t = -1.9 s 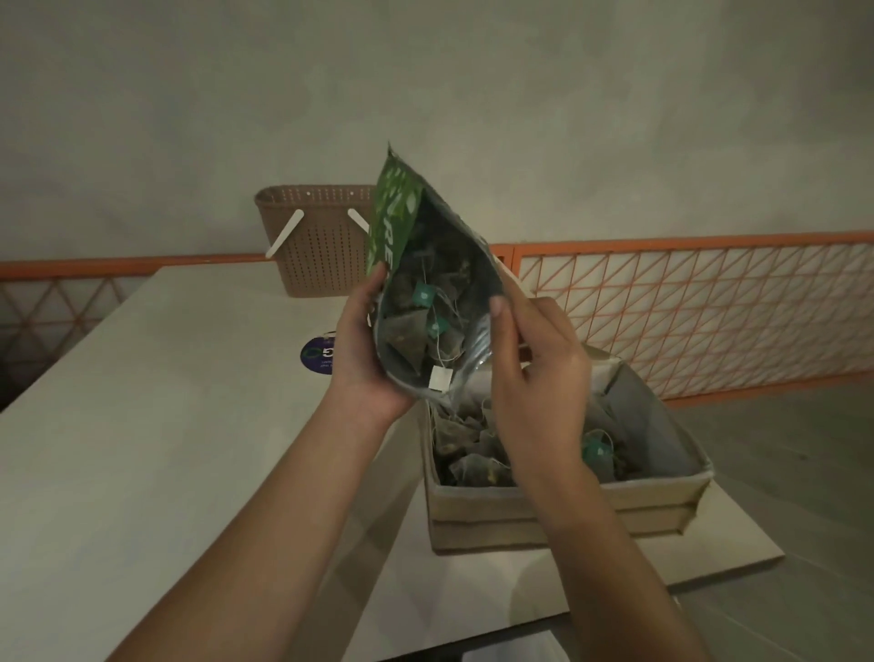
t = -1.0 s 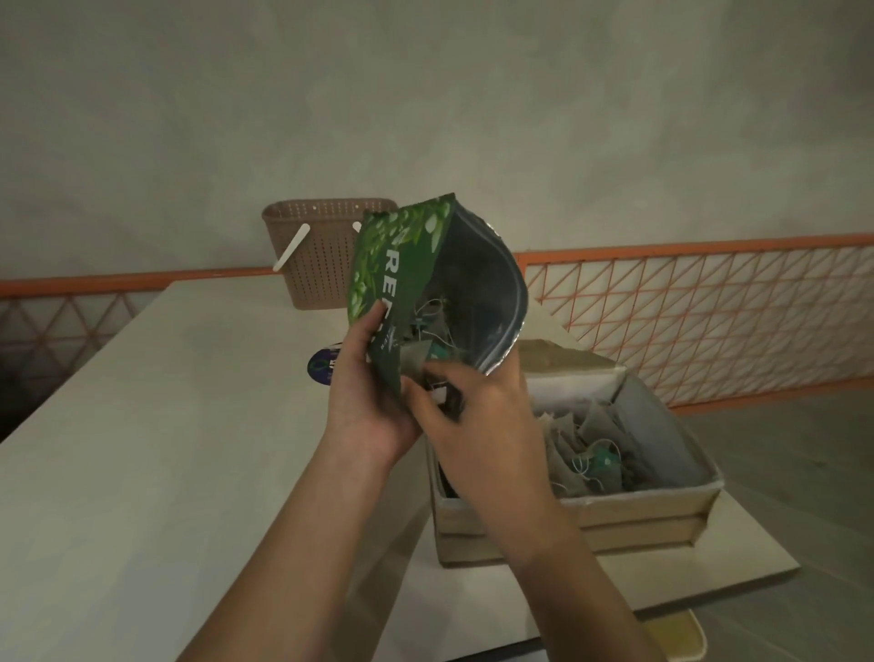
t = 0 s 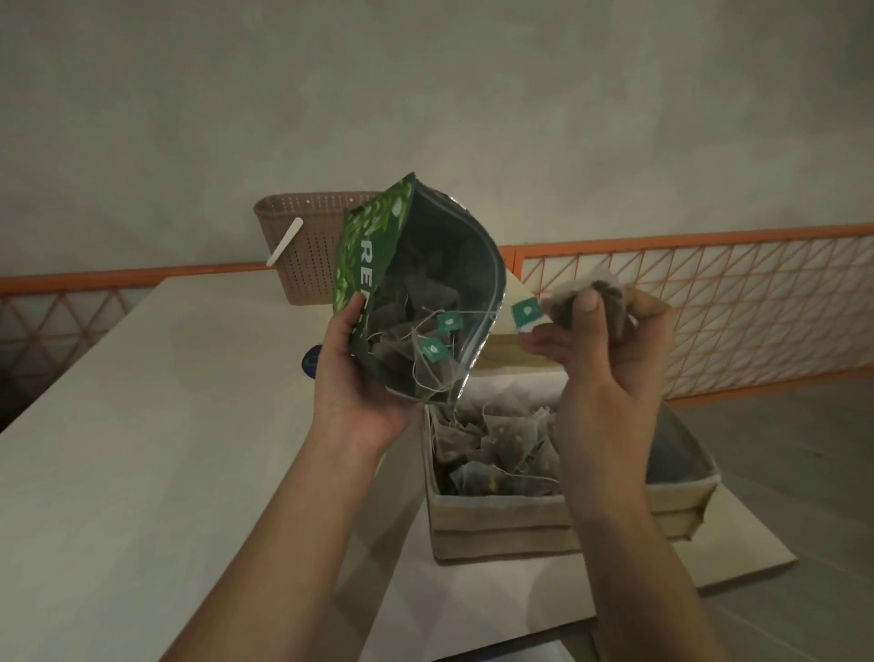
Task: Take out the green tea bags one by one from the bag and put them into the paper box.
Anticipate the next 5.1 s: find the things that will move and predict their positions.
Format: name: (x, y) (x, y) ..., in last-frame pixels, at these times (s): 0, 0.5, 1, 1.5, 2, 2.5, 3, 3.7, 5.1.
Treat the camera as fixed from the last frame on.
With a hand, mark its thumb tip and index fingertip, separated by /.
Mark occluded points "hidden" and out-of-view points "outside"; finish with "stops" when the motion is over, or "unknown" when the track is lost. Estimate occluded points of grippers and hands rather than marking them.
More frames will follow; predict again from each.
pyramid tea bag: (590, 308) (526, 362) hidden hidden hidden hidden hidden hidden hidden
pyramid tea bag: hidden (446, 313) (453, 338) (553, 369) hidden hidden hidden hidden hidden
left hand: (369, 302)/(416, 293) (368, 298)/(416, 288) (376, 301)/(425, 294) (367, 301)/(416, 291) (379, 306)/(432, 300) (375, 308)/(424, 301) (378, 307)/(421, 298) (377, 302)/(424, 296) (382, 305)/(430, 297)
right hand: (589, 299)/(590, 296) (508, 365)/(513, 336) (436, 387)/(446, 359) (552, 334)/(544, 360) (444, 381)/(455, 335) (507, 349)/(480, 361) (541, 351)/(546, 365) (521, 392)/(498, 352) (528, 356)/(522, 344)

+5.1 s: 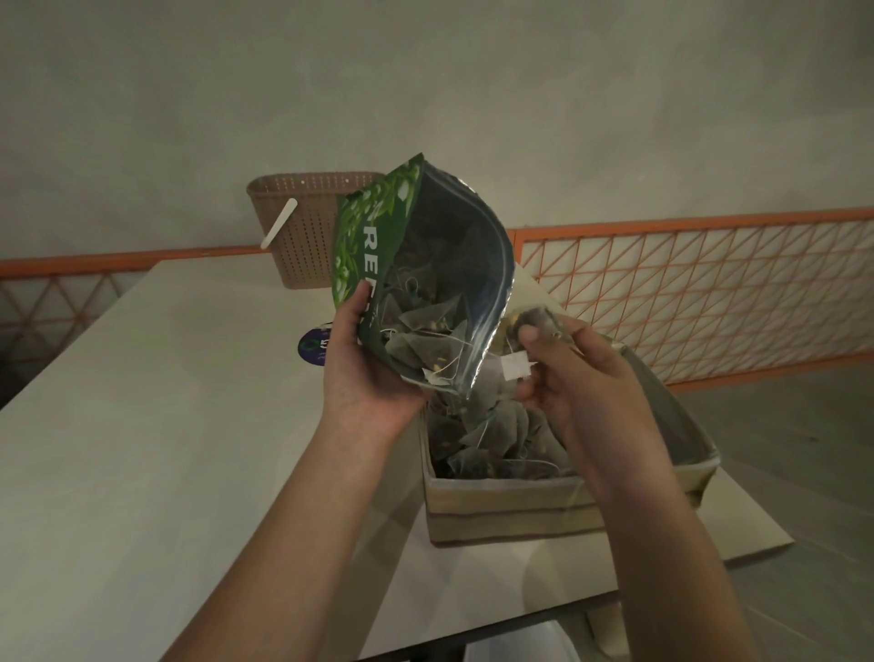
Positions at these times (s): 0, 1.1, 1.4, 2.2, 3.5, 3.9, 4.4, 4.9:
right hand: (526, 337)/(521, 325) (458, 342)/(477, 323) (434, 350)/(446, 331) (440, 284)/(443, 275) (537, 300)/(538, 275) (484, 362)/(494, 342) (448, 319)/(450, 306) (459, 276)/(459, 273)

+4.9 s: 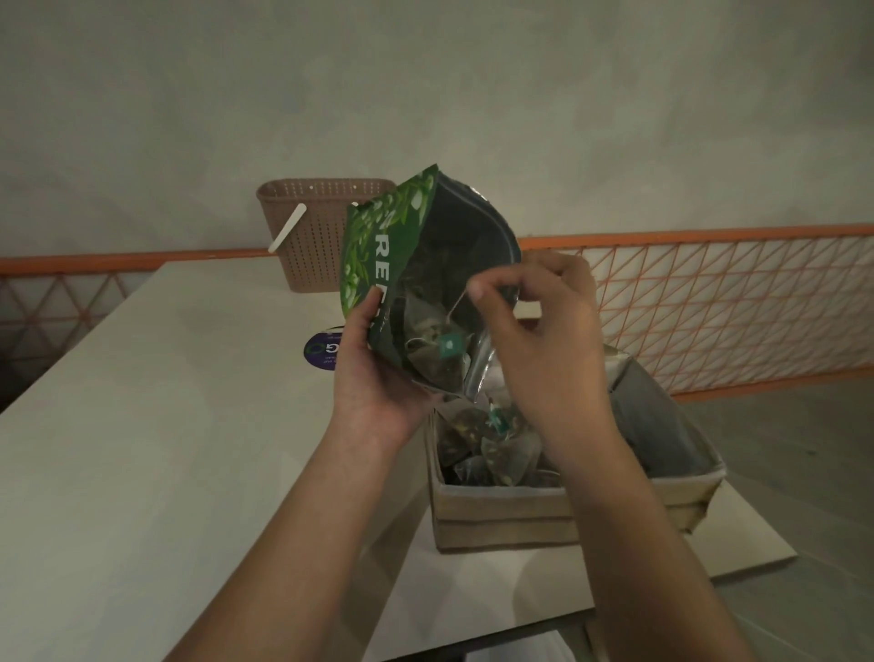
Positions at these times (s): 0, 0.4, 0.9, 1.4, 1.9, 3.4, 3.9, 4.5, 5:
left hand: (384, 289)/(436, 281) (388, 288)/(436, 278) (398, 288)/(445, 280) (392, 289)/(438, 280) (386, 289)/(429, 286) (379, 280)/(442, 266) (381, 263)/(450, 274) (386, 254)/(450, 254) (380, 257)/(440, 254)
right hand: (473, 285)/(472, 283) (587, 255)/(579, 261) (591, 344)/(593, 319) (533, 452)/(541, 385) (478, 407)/(482, 426) (529, 280)/(517, 260) (523, 301)/(523, 264) (465, 333)/(483, 321) (469, 334)/(475, 336)

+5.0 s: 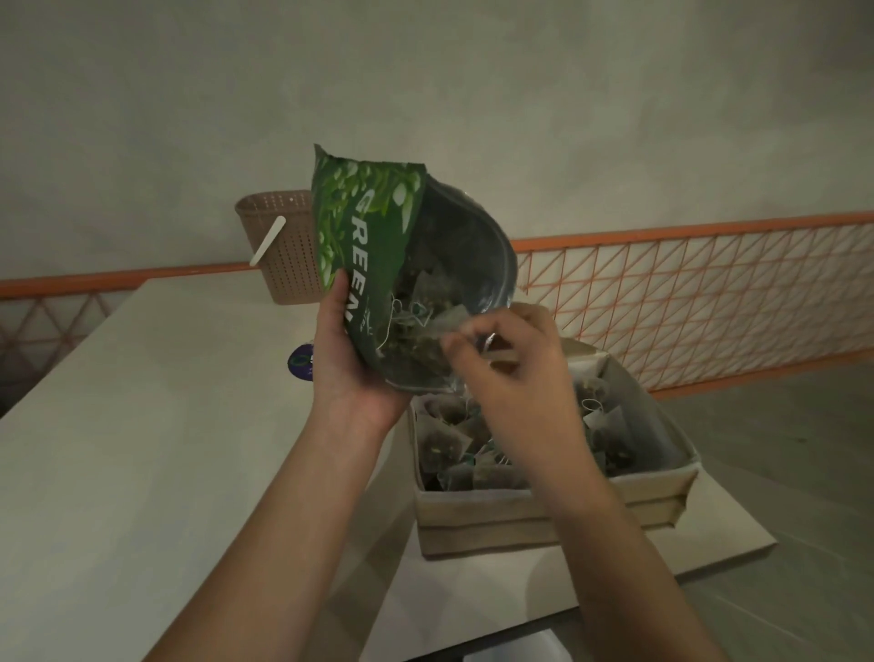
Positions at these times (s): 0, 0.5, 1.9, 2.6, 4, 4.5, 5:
left hand: (352, 267)/(414, 262) (346, 275)/(399, 265) (348, 282)/(408, 274) (354, 281)/(410, 276) stops
right hand: (441, 339)/(447, 341) (636, 289)/(661, 294) (449, 355)/(453, 350) (437, 339)/(443, 327) (434, 345)/(445, 336) (439, 369)/(438, 366) (542, 284)/(527, 333)

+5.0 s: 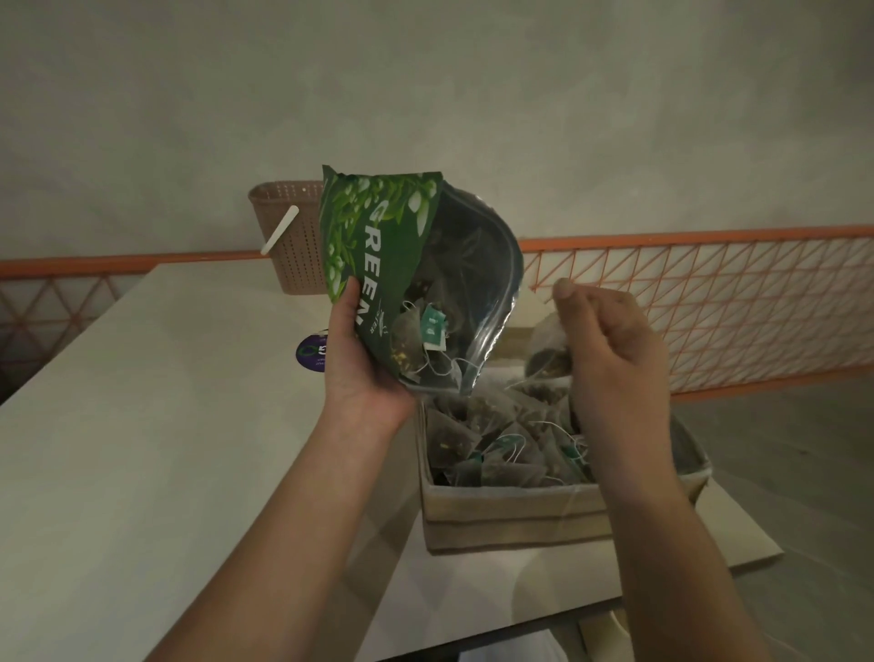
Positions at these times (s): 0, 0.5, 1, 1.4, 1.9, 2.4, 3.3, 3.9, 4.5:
right hand: (562, 282)/(544, 331) (482, 358)/(498, 341) (456, 374)/(475, 367) (468, 372)/(455, 332) (458, 374)/(465, 360) (446, 360)/(448, 359) (413, 338)/(442, 334) (451, 324)/(459, 319) (501, 318)/(502, 306)

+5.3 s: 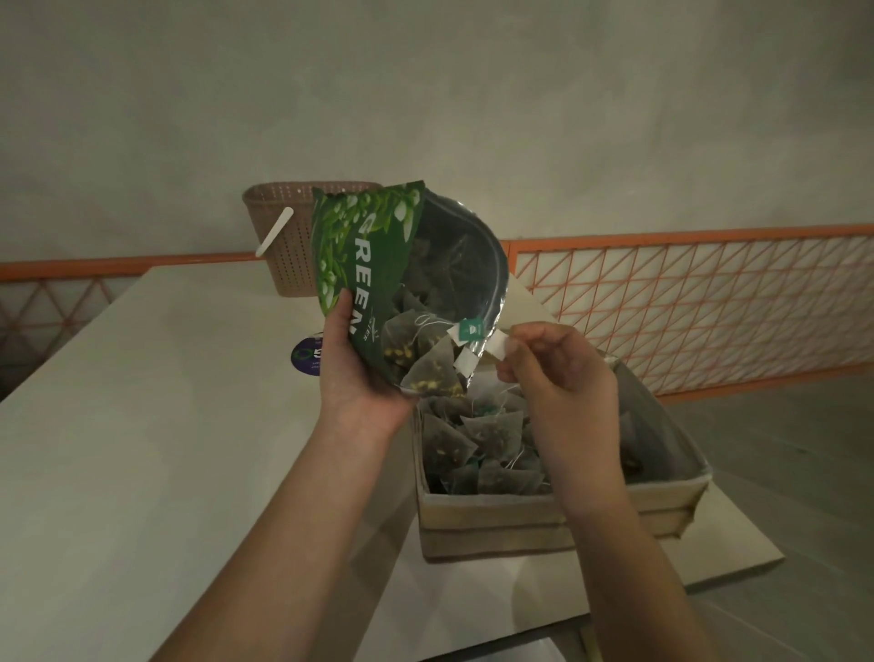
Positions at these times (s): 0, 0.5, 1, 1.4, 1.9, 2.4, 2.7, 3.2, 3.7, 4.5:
right hand: (516, 343)/(512, 329) (520, 342)/(501, 332) (418, 373)/(461, 353) (517, 357)/(526, 381) (433, 372)/(459, 360) (588, 316)/(583, 321) (601, 339)/(607, 333) (559, 365)/(535, 332) (488, 378)/(498, 383) (449, 399)/(457, 381)

